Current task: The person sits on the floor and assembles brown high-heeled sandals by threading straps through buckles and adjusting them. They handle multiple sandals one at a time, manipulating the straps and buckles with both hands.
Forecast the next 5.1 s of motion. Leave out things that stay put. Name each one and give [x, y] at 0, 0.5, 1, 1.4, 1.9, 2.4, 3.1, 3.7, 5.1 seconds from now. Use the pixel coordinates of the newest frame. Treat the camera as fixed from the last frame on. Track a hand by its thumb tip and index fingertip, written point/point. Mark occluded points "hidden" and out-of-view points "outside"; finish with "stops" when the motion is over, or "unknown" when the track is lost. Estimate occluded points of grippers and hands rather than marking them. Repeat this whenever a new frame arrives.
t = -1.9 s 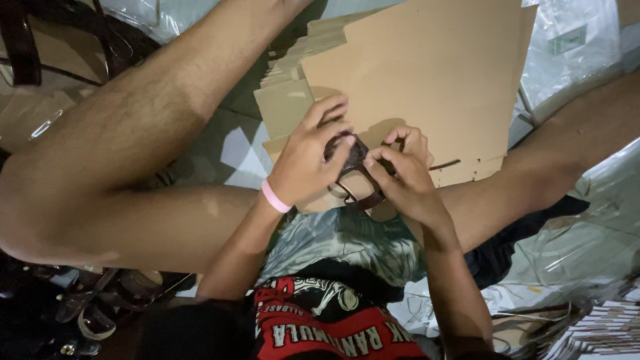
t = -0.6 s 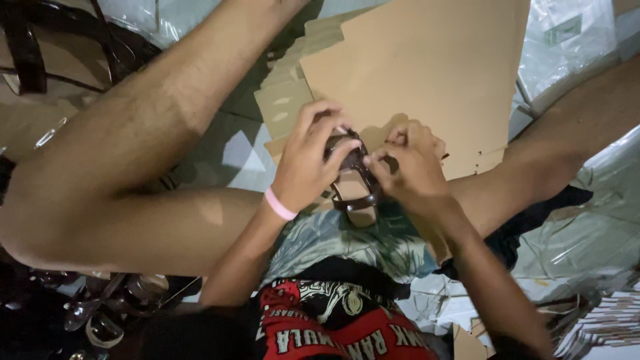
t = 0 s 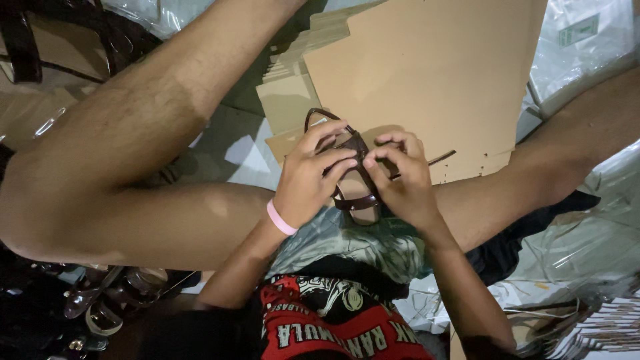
left hand: [352, 164]/[354, 150] [356, 159]/[358, 152] [355, 161]/[354, 159] [353, 159]/[348, 155] [352, 161]/[340, 158] [344, 153]/[350, 140] [342, 146]/[334, 132] [350, 138]/[338, 127] [365, 174]/[355, 152]
right hand: [367, 162]/[371, 156] [364, 168]/[367, 161] [362, 165]/[367, 159] [362, 170]/[364, 159] [374, 181]/[362, 157] [373, 189]/[368, 173] [375, 187]/[366, 172] [374, 202]/[366, 176] [442, 153]/[426, 132]

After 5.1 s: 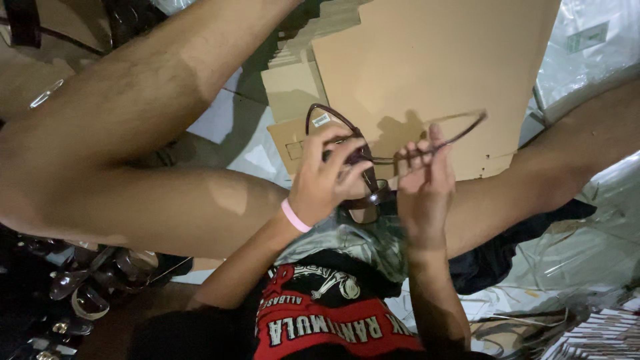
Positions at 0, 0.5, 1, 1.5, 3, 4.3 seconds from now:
left hand: [367, 166]/[358, 143] [355, 159]/[358, 141] [355, 160]/[361, 145] [355, 158]/[360, 142] [358, 165]/[360, 154] [338, 154]/[349, 139]
right hand: [445, 150]/[430, 129] [401, 159]/[396, 139] [383, 169]/[383, 156] [375, 166]/[375, 153] [373, 163]/[369, 163] [378, 163]/[386, 147]

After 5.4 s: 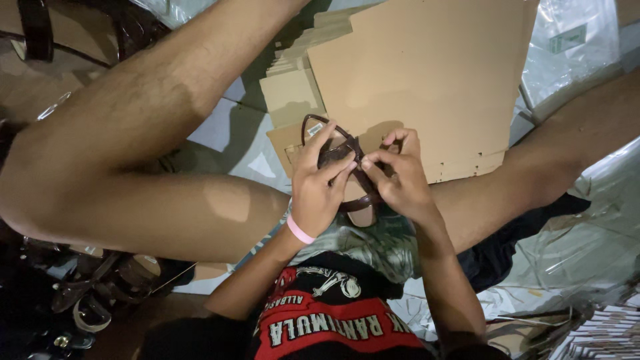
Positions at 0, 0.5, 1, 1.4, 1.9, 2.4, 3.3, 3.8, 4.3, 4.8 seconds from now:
brown high-heeled sandal: [348, 170] [348, 171] [347, 173] [347, 175] [347, 177] [340, 179] [341, 183] [339, 181] [346, 176] [351, 178]
left hand: [352, 166]/[352, 152] [354, 163]/[350, 155] [343, 157]/[344, 132] [352, 148]/[346, 138] [353, 163]/[349, 155] [334, 162]/[335, 157] [331, 168]/[328, 162] [338, 177]/[336, 153] [332, 172]/[345, 158] [345, 175]/[350, 150]
right hand: [364, 166]/[366, 161] [360, 167]/[363, 160] [362, 168]/[365, 160] [360, 169]/[364, 165] [357, 174]/[362, 170] [351, 181]/[358, 171] [358, 188]/[363, 183] [362, 185]/[366, 171] [358, 194]/[369, 159] [383, 173]/[379, 165]

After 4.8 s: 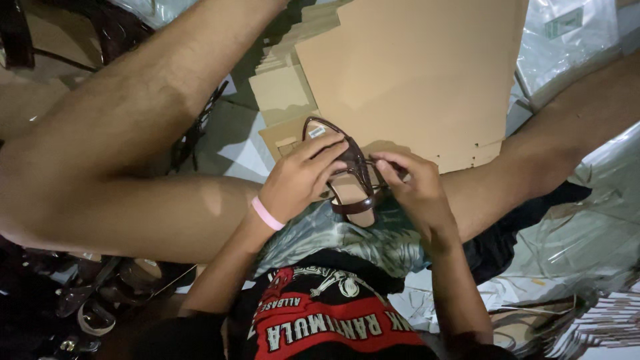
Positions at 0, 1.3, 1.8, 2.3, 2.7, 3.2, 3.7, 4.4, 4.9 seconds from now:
brown high-heeled sandal: [346, 172] [340, 158] [352, 149] [360, 146] [363, 147] [360, 146] stops
left hand: [340, 170]/[344, 144] [295, 172]/[313, 154] [289, 159]/[329, 145] [342, 144]/[345, 139] [344, 157]/[350, 160] [331, 147]/[349, 136] [333, 149]/[336, 129] [341, 154]/[339, 137] [349, 152]/[347, 137]
right hand: [379, 166]/[375, 158] [355, 158]/[363, 119] [363, 148]/[380, 99] [365, 148]/[373, 101] [363, 146]/[373, 102] [365, 145]/[374, 103] [363, 147]/[371, 112] [375, 145]/[372, 120] [371, 141]/[371, 125]

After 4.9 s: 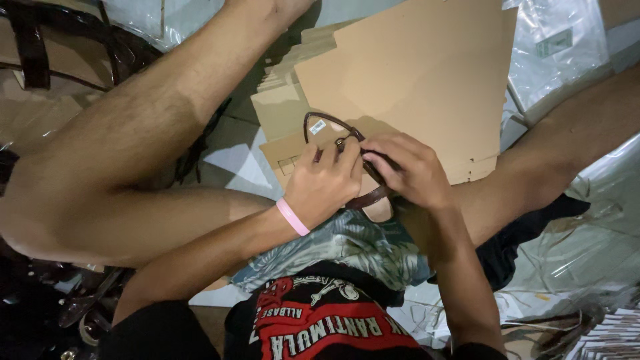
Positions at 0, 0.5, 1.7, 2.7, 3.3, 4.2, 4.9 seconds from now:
brown high-heeled sandal: [356, 167] [356, 166] [356, 167] [357, 169] [352, 171] [347, 172] [344, 172]
left hand: [347, 169]/[345, 153] [348, 168]/[351, 148] [349, 165]/[345, 144] [350, 158]/[352, 140] [343, 152]/[340, 147] [350, 145]/[348, 140] [341, 149]/[335, 145]
right hand: [368, 157]/[368, 143] [386, 160]/[379, 144] [379, 151]/[374, 144] [380, 160]/[377, 156] [369, 158]/[373, 150] [362, 163]/[367, 159] [353, 171]/[362, 164]

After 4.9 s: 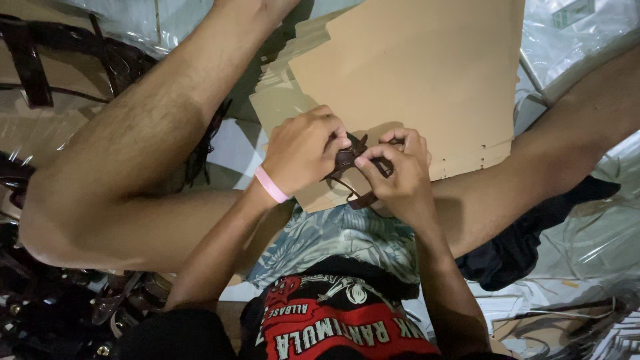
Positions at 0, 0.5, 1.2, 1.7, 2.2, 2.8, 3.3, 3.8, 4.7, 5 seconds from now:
brown high-heeled sandal: [349, 166] [342, 171] [344, 172] [340, 169] [341, 175] [352, 167] [348, 163] [350, 163] [363, 159] [367, 157]
left hand: [343, 143]/[338, 139] [334, 147]/[326, 144] [331, 152]/[327, 149] [333, 155]/[333, 144] [333, 160]/[338, 152] [335, 154]/[340, 143] [332, 143]/[333, 135] [344, 159]/[328, 117] [370, 154]/[370, 110] [363, 150]/[366, 105]
right hand: [358, 164]/[367, 156] [356, 171]/[365, 163] [354, 169]/[364, 162] [356, 171]/[364, 165] [352, 170]/[359, 161] [374, 156]/[380, 154] [369, 154]/[372, 146] [387, 151]/[380, 142] [392, 166]/[393, 152] [397, 158]/[400, 144]

